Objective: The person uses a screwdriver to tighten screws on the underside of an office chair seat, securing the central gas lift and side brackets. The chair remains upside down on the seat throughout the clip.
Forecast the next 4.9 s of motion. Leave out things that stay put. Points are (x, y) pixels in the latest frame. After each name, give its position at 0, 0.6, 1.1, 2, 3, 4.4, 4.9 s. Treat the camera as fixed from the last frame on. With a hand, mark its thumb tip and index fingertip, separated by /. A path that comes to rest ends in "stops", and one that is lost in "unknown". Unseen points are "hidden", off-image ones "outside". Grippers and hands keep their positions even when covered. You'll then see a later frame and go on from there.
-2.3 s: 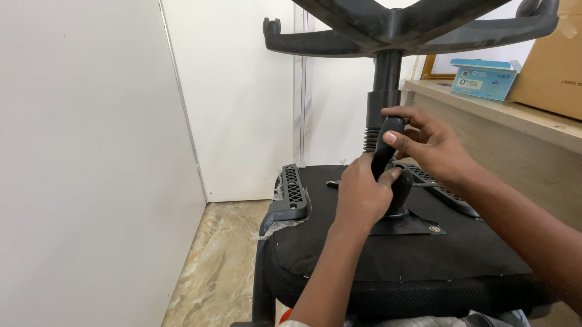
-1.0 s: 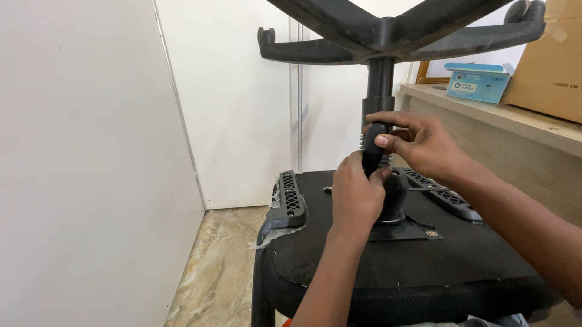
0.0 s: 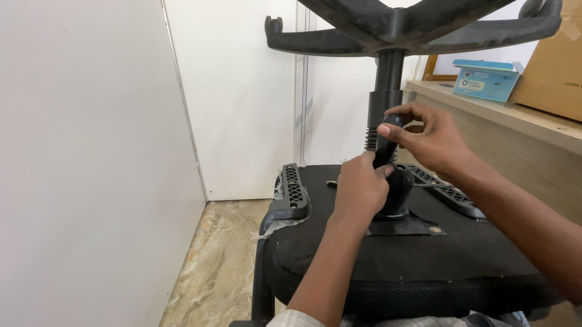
black-handled screwdriver: (385, 150) (458, 120) (513, 163) (468, 163) (454, 166) (452, 158) (445, 159)
left hand: (391, 168)/(381, 166) (357, 211)/(349, 198) (457, 230)/(454, 224) (435, 234)/(427, 226) (435, 231)/(427, 227) (465, 178)/(443, 170) (449, 184)/(447, 172)
right hand: (386, 133)/(391, 119) (476, 89)/(480, 69) (524, 136)/(537, 109) (480, 136)/(491, 114) (465, 136)/(453, 120) (444, 142)/(448, 128) (435, 142)/(451, 131)

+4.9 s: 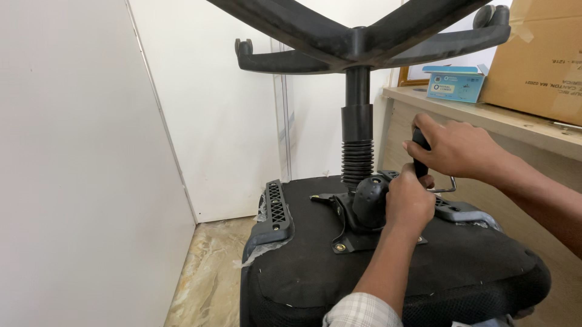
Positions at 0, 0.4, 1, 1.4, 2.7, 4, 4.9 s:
black-handled screwdriver: (420, 163) (421, 161) (434, 162) (436, 164) (434, 164) (429, 166) (414, 171)
left hand: (426, 188)/(423, 176) (433, 171)/(423, 169) (445, 178)/(426, 174) (441, 180)/(425, 176) (420, 242)/(411, 230) (423, 240)/(413, 233) (419, 228)/(406, 212)
right hand: (409, 148)/(424, 135) (408, 144)/(414, 138) (437, 144)/(438, 127) (445, 145)/(443, 125) (431, 155)/(441, 120) (411, 194)/(420, 179) (415, 208)/(411, 206)

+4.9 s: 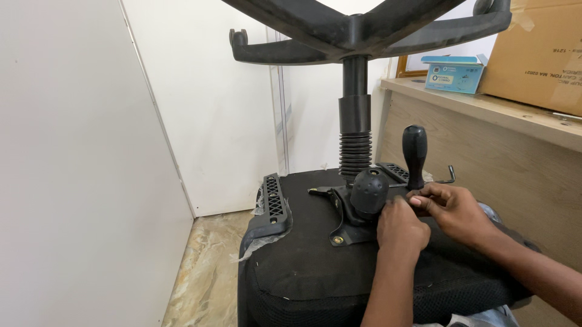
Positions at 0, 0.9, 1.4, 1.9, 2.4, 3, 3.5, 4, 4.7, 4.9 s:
black-handled screwdriver: (415, 163) (438, 144) (428, 147) (429, 149) (423, 146) (430, 148) (431, 149) (428, 147) (433, 151) (435, 151)
left hand: (420, 221)/(407, 205) (449, 160)/(428, 147) (440, 162)/(418, 152) (453, 171)/(419, 162) (443, 161)/(416, 159) (437, 164)/(423, 155) (449, 162)/(429, 159) (447, 167)/(424, 165) (427, 186)/(425, 178) (429, 188)/(418, 175)
right hand: (416, 202)/(412, 199) (415, 211)/(417, 214) (413, 215)/(414, 215) (421, 225)/(423, 214) (416, 227)/(418, 220) (414, 218)/(417, 215) (413, 220)/(414, 217) (420, 207)/(416, 200) (424, 208)/(416, 193) (424, 207)/(420, 194)

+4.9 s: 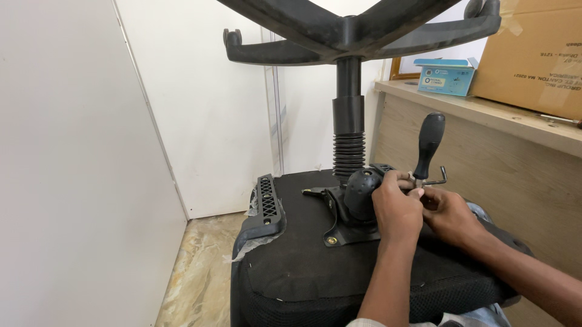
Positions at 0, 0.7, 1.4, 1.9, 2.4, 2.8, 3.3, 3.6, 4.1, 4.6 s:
black-handled screwdriver: (426, 153) (404, 155) (417, 149) (409, 151) (417, 154) (414, 152) (407, 154) (410, 150) (409, 150) (417, 150)
left hand: (420, 189)/(410, 176) (422, 183)/(404, 171) (421, 169)/(411, 162) (417, 168)/(408, 167) (435, 176)/(407, 173) (424, 177)/(404, 176) (424, 172)/(401, 171) (419, 166)/(407, 160) (427, 162)/(408, 157) (429, 173)/(404, 169)
right hand: (416, 208)/(412, 195) (414, 211)/(410, 198) (415, 213)/(409, 202) (415, 215)/(410, 202) (414, 218)/(414, 210) (416, 220)/(419, 215) (411, 218)/(406, 205) (413, 215)/(413, 207) (416, 214)/(415, 212) (413, 210)/(413, 200)

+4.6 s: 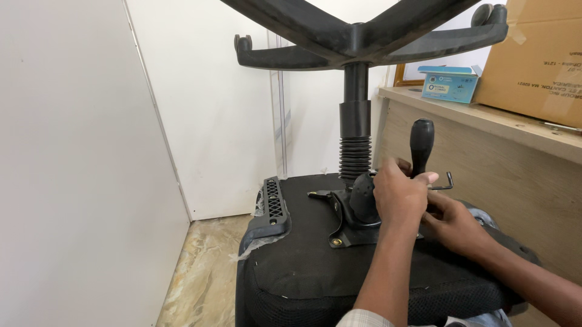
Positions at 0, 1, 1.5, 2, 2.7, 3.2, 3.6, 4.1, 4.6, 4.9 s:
left hand: (432, 175)/(407, 171) (425, 173)/(411, 166) (436, 165)/(420, 167) (417, 168)/(410, 164) (430, 165)/(407, 162) (425, 168)/(405, 161) (432, 168)/(407, 161) (430, 164)/(408, 157) (430, 173)/(405, 166) (426, 170)/(411, 160)

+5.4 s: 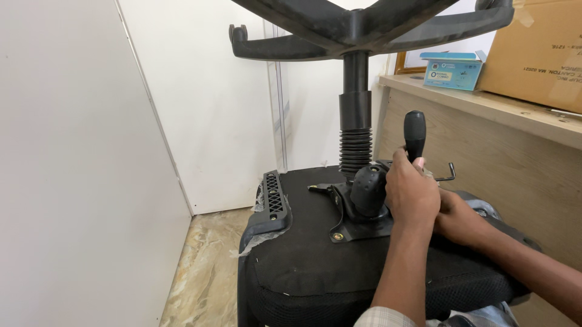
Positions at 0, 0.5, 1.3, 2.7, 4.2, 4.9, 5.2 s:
black-handled screwdriver: (415, 144) (427, 149) (416, 142) (418, 145) (432, 138) (425, 134) (424, 133)
left hand: (423, 161)/(408, 156) (436, 166)/(416, 160) (422, 165)/(410, 161) (429, 163)/(409, 162) stops
right hand: (421, 213)/(418, 201) (418, 212)/(420, 207) (419, 212)/(415, 199) (418, 214)/(414, 206) (428, 214)/(426, 212) (425, 206)/(421, 208) (427, 208)/(426, 207)

